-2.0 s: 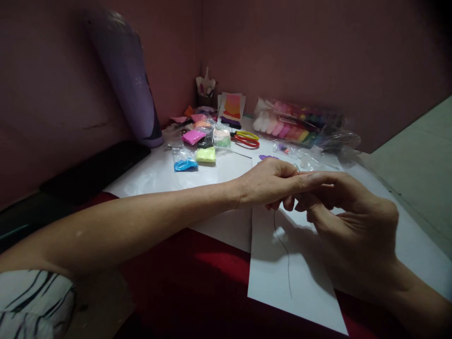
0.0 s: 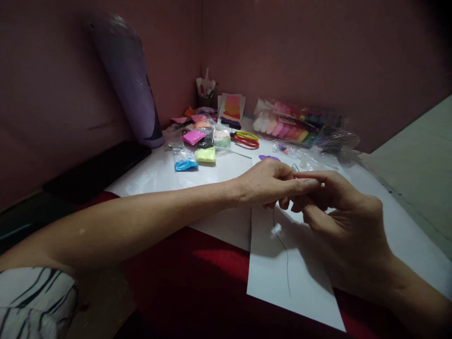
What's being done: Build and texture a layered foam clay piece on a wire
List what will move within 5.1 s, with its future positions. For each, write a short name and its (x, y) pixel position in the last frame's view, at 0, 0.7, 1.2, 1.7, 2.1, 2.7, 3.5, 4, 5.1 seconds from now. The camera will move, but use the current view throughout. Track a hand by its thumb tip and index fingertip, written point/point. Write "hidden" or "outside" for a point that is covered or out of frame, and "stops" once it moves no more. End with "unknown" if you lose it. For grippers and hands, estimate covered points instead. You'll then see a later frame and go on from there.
left hand: (331, 184)/(296, 202) (337, 186)/(295, 201) (332, 187)/(297, 202) (329, 185)/(298, 202) (330, 185)/(298, 203) (334, 187)/(296, 203) (334, 188)/(295, 203) (330, 189)/(295, 204) (318, 197)/(291, 208)
right hand: (296, 193)/(292, 179) (297, 194)/(292, 179) (297, 193)/(293, 179) (296, 192)/(292, 179) (297, 193)/(293, 178) (295, 193)/(291, 179) (297, 193)/(292, 180) (297, 194)/(291, 181) (295, 200)/(288, 190)

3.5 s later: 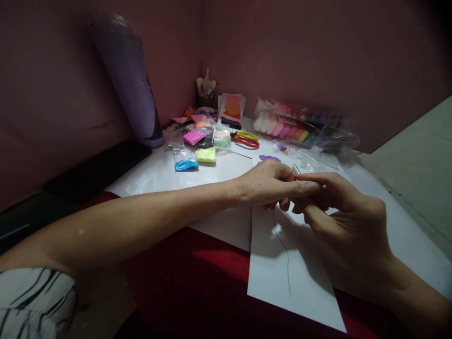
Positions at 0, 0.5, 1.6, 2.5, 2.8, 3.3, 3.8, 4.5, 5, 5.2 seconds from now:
left hand: (335, 188)/(296, 203) (332, 190)/(296, 204) (319, 197)/(291, 208) (333, 192)/(296, 205) (335, 194)/(297, 201) (341, 187)/(300, 200) (344, 183)/(300, 198) (337, 170)/(301, 200) (339, 173)/(299, 202) (341, 174)/(301, 205)
right hand: (298, 194)/(293, 180) (298, 194)/(292, 181) (295, 200)/(289, 190) (296, 195)/(292, 188) (297, 194)/(295, 187) (296, 190)/(303, 182) (296, 189)/(303, 180) (297, 188)/(302, 176) stops

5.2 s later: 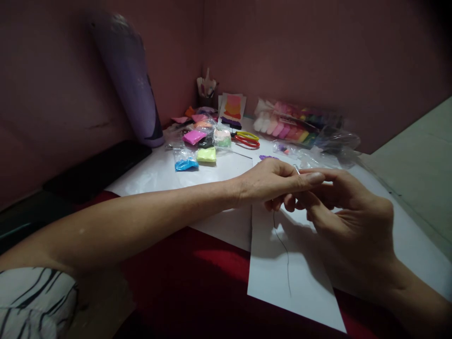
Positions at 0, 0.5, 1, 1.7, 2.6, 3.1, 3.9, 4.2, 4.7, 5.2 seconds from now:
left hand: (342, 174)/(302, 205) (339, 183)/(300, 207) (335, 189)/(299, 206) (330, 194)/(297, 207) (330, 195)/(295, 206) (329, 195)/(295, 207) (331, 196)/(295, 207) (329, 196)/(295, 207) stops
right hand: (298, 189)/(300, 175) (297, 189)/(294, 179) (298, 192)/(293, 182) (301, 198)/(292, 183) stops

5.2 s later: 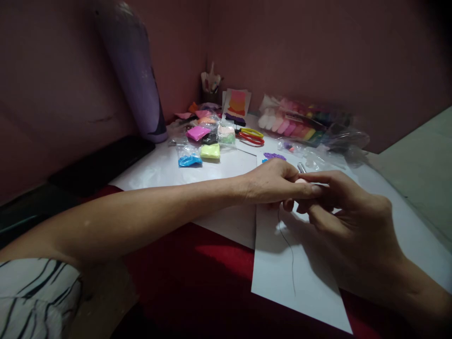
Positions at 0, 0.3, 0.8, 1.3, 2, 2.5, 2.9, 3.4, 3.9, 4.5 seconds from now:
small pale pink foam clay piece: (302, 182) (301, 182) (301, 181) (300, 181) (296, 184) (296, 184) (296, 183) (303, 177) (311, 169) (318, 169)
left hand: (338, 195)/(301, 205) (337, 195)/(301, 205) (335, 195)/(300, 204) (337, 195)/(301, 205) (311, 197)/(298, 204) (311, 196)/(299, 203) (310, 196)/(298, 204) (347, 179)/(309, 193) (346, 168)/(309, 182) (338, 150)/(310, 180)
right hand: (308, 196)/(298, 182) (308, 194)/(297, 182) (306, 196)/(297, 182) (305, 196)/(297, 181) (301, 199)/(293, 183) (301, 199)/(295, 183) (300, 199)/(293, 183) (305, 183)/(305, 177) (308, 180)/(313, 167) (316, 177)/(315, 168)

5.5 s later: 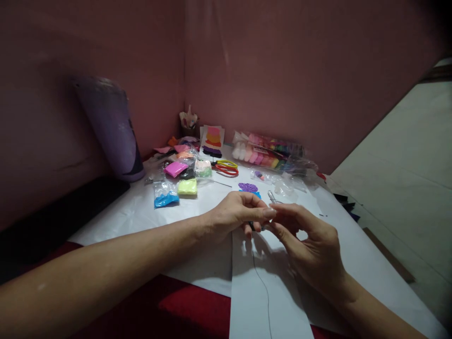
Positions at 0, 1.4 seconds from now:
small pale pink foam clay piece: (270, 214) (280, 198)
left hand: (284, 213)/(270, 219) (304, 289)/(265, 274)
right hand: (272, 220)/(271, 210) (277, 197)/(277, 202)

